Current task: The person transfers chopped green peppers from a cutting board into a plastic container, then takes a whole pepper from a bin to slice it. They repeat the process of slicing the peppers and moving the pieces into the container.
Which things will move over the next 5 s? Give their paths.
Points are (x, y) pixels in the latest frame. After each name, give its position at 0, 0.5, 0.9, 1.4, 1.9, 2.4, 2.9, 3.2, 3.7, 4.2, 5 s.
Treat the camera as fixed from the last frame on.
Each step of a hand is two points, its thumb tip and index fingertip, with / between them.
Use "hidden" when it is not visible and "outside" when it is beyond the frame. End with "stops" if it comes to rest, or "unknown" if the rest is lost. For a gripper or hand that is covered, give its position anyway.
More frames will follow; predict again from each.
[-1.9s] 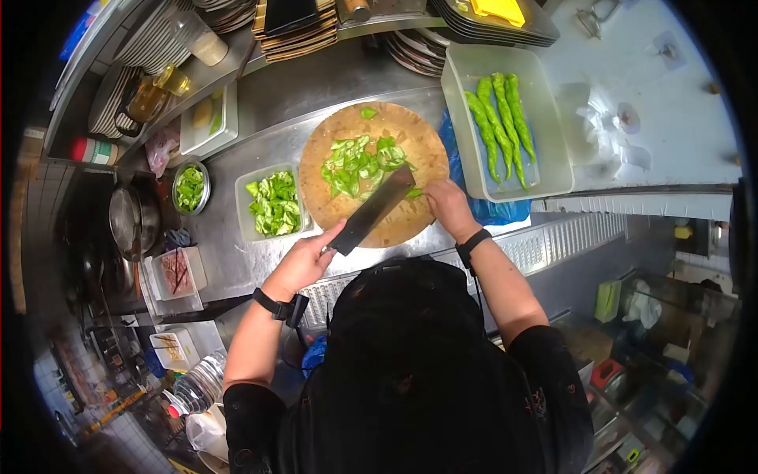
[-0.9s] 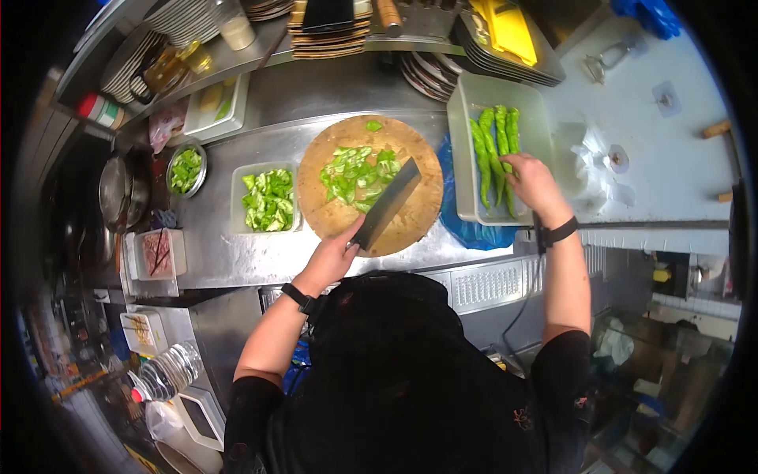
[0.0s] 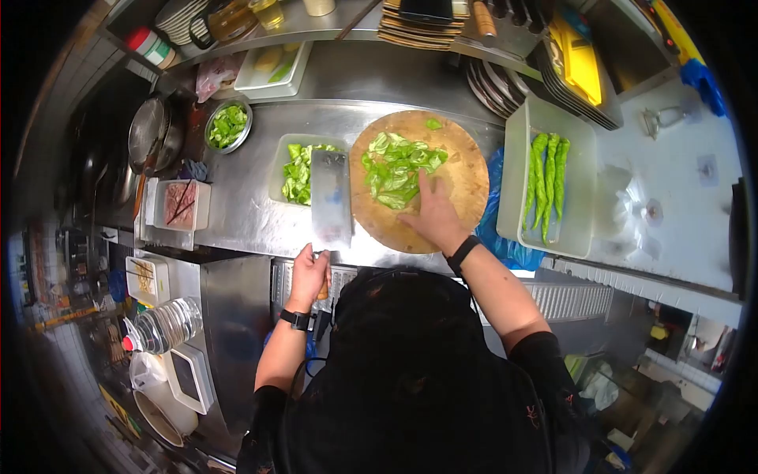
cleaver with wooden handle: (330, 199) (370, 215) (371, 218) (304, 215) (282, 177) (370, 159) (360, 178) (379, 169) (389, 171) (383, 174) (274, 181)
bunch of chopped green pepper: (394, 175) (387, 179) (386, 180) (300, 171) (304, 172) hidden hidden hidden hidden hidden hidden
bunch of chopped green pepper: hidden (402, 148) (402, 148) (402, 148) (393, 150) (406, 157) (411, 164) (406, 166) (412, 165) (405, 167) (297, 168)
left hand: (328, 251)/(327, 250) (356, 252)/(358, 250) (354, 257)/(358, 251) (305, 260)/(306, 255) (284, 247)/(275, 233) (351, 220)/(351, 202) (348, 228)/(352, 224) (366, 216)/(369, 216) (375, 217)/(378, 218) (372, 218)/(374, 220) (292, 233)/(287, 223)
right hand: (403, 218)/(425, 170) (391, 208)/(401, 160) (393, 207)/(401, 165) (320, 201)/(311, 157) (403, 134)/(424, 116) (409, 182)/(429, 139) (412, 193)/(421, 134) (409, 196)/(408, 139) (415, 192)/(418, 136) (410, 191)/(411, 141) (319, 191)/(301, 147)

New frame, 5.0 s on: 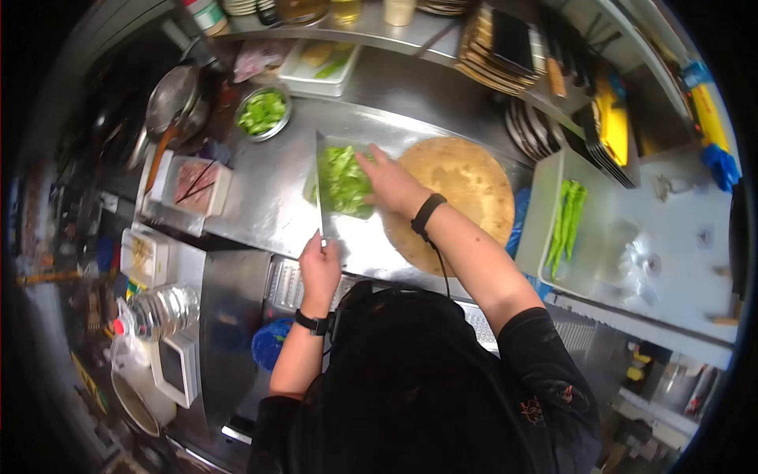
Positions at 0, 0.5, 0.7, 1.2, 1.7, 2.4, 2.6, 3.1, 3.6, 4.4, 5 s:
cleaver with wooden handle: (321, 184) (428, 190) (434, 202) (436, 201) (431, 198) (470, 202) (485, 197) (452, 209) (494, 209) (462, 210) (486, 224)
long green pepper: (577, 218) (582, 220) (579, 221) (580, 214) (562, 234) (500, 221) (500, 220) (508, 223) (504, 219) (501, 224) (494, 239)
left hand: (332, 241)/(326, 229) (397, 246)/(398, 222) (404, 249)/(408, 224) (403, 249)/(406, 223) (397, 245)/(402, 217) (412, 249)/(443, 221) (421, 247)/(453, 219) (398, 256)/(426, 228) (421, 254)/(457, 229) (408, 255)/(438, 228) (415, 265)/(450, 242)
right hand: (364, 202)/(354, 155) (581, 226)/(586, 208) (581, 245)/(583, 241) (573, 233)/(578, 230) (580, 276)/(575, 253) (511, 247)/(518, 237) (512, 245)/(517, 237) (518, 249)/(524, 236) (512, 240)/(519, 234) (509, 246)/(513, 233) (505, 267)/(498, 253)

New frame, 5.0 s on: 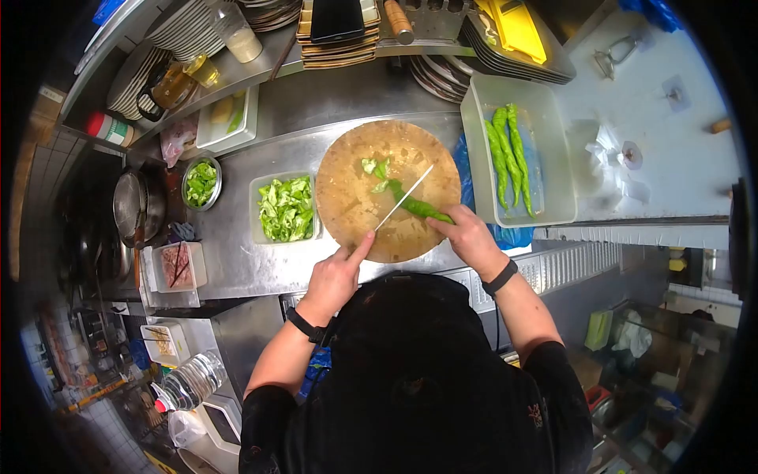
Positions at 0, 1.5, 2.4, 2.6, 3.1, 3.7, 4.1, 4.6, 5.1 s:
cleaver with wooden handle: (405, 197) (396, 204) (393, 208) (392, 210) (398, 216) (380, 210) (348, 198) (391, 200) (359, 206)
long green pepper: (420, 207) (421, 198) (422, 206) (420, 207) (423, 213) (419, 210) (391, 187) hidden hidden
left hand: (352, 265)/(371, 232) (350, 266)/(369, 234) (352, 269)/(369, 237) (353, 269)/(368, 236) (351, 274)/(371, 243) (346, 261)/(353, 229) (328, 252)/(325, 216) (365, 250)/(366, 215) (345, 261)/(337, 225)
right hand: (448, 231)/(432, 219) (434, 209)/(442, 204) (438, 223)/(428, 215) (435, 228)/(426, 219) (437, 226)/(435, 224) (433, 214)/(431, 214) (401, 210)/(398, 207) (518, 160)/(516, 155) (499, 165)/(505, 163)

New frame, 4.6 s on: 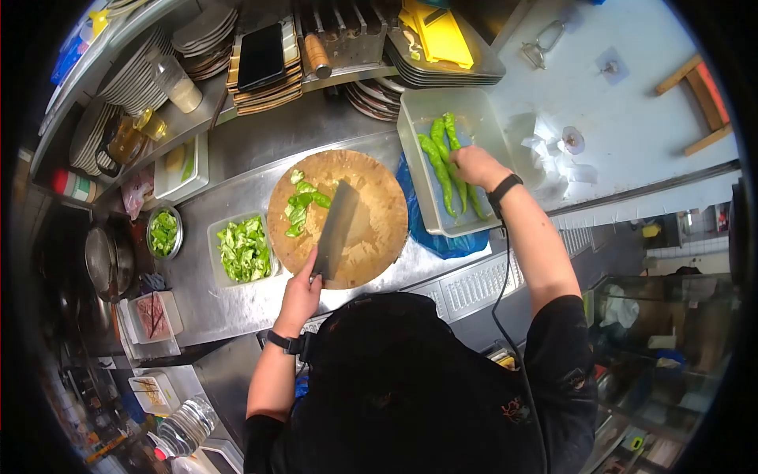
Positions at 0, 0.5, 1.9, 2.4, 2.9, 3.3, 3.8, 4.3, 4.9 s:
cleaver with wooden handle: (336, 229) (307, 239) (325, 232) (336, 232) (337, 221) (341, 233) (337, 247) (325, 220) (334, 233)
long green pepper: (439, 172) (435, 162) (375, 239) (376, 244) (374, 236) (367, 235) (377, 242) (374, 251) (376, 249)
left hand: (320, 280)/(315, 247) (303, 293)/(290, 261) (293, 294)/(304, 260) (300, 294)/(314, 259) (310, 291)/(316, 258) (304, 298)/(319, 263) (304, 300)/(323, 265) (300, 285)/(309, 251) (298, 300)/(313, 266)
right hand: (457, 168)/(456, 163) (440, 177)/(446, 173) (387, 249)/(393, 242) (396, 235)/(390, 240) (385, 256)/(392, 240) (384, 257)/(391, 244) (388, 252)/(397, 246) (385, 252)/(388, 255) (383, 245)/(384, 251)

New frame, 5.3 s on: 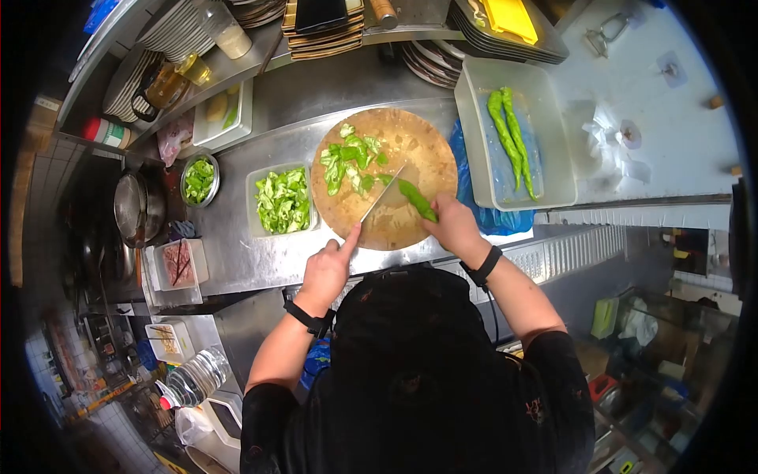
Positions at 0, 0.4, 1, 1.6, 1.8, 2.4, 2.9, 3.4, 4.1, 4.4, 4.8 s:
cleaver with wooden handle: (384, 192) (389, 200) (381, 193) (387, 192) (406, 191) (387, 190) (396, 191) (383, 198) (413, 194) (394, 199) (391, 204)
long green pepper: (419, 203) (413, 196) (432, 197) (428, 192) (427, 189) (417, 191) (414, 192) (418, 189) stops
left hand: (339, 259)/(359, 223) (341, 262)/(363, 228) (343, 258)/(357, 225) (346, 256)/(364, 222) (351, 255)/(371, 222) (347, 254)/(362, 222) (347, 259)/(366, 225) (348, 254)/(358, 222) (355, 258)/(378, 226) (353, 256)/(368, 225) (354, 254)/(364, 219)
right hand: (426, 220)/(438, 211) (429, 216)/(434, 207) (445, 213)/(447, 198) (442, 200)/(448, 194) (439, 199)/(445, 196) (431, 210)/(432, 201) (436, 211)/(435, 209) (434, 200)/(434, 195) (434, 199)/(441, 200) (432, 201)/(437, 200) (429, 196)/(433, 195)

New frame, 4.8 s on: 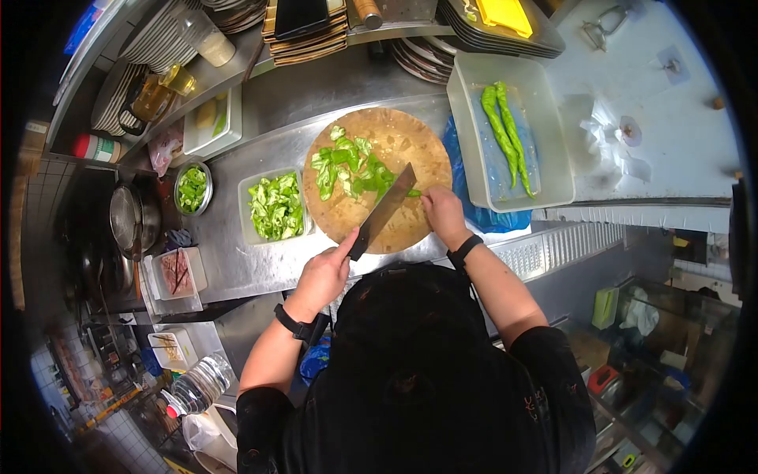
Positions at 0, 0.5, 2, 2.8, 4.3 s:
cleaver with wooden handle: (384, 210) (386, 199) (335, 215) (354, 218) (262, 209)
bunch of chopped green pepper: (349, 167) (349, 167) (357, 176) (359, 174) (269, 208)
left hand: (348, 262)/(356, 226) (353, 245)/(360, 208) (337, 262)/(339, 260) (351, 251)/(353, 253) (285, 274)/(271, 258)
right hand: (423, 197)/(427, 196) (420, 196)/(422, 194) (379, 211)/(374, 154) (372, 202)/(371, 161) (348, 194)/(343, 169)

